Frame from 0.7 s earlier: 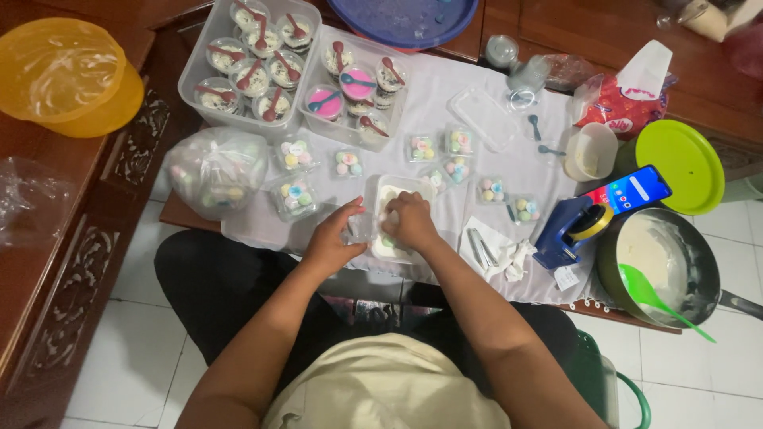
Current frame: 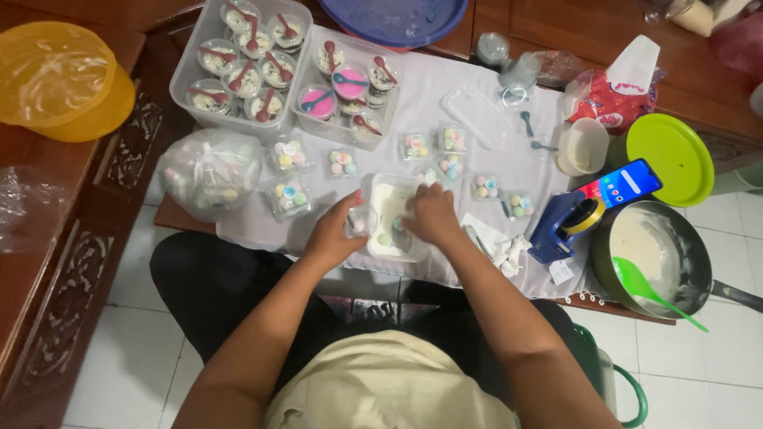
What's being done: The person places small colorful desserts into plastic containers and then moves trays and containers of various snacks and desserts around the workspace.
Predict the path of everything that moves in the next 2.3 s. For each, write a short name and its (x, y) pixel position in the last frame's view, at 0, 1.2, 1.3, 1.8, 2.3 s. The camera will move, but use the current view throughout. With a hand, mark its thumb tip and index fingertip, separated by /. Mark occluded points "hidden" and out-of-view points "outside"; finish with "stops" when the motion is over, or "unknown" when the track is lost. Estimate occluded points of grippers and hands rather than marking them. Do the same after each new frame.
right hand: (406, 220)/(411, 210) (380, 223)/(383, 205) (380, 221)/(383, 203) (380, 226)/(383, 209) (380, 223)/(383, 210)

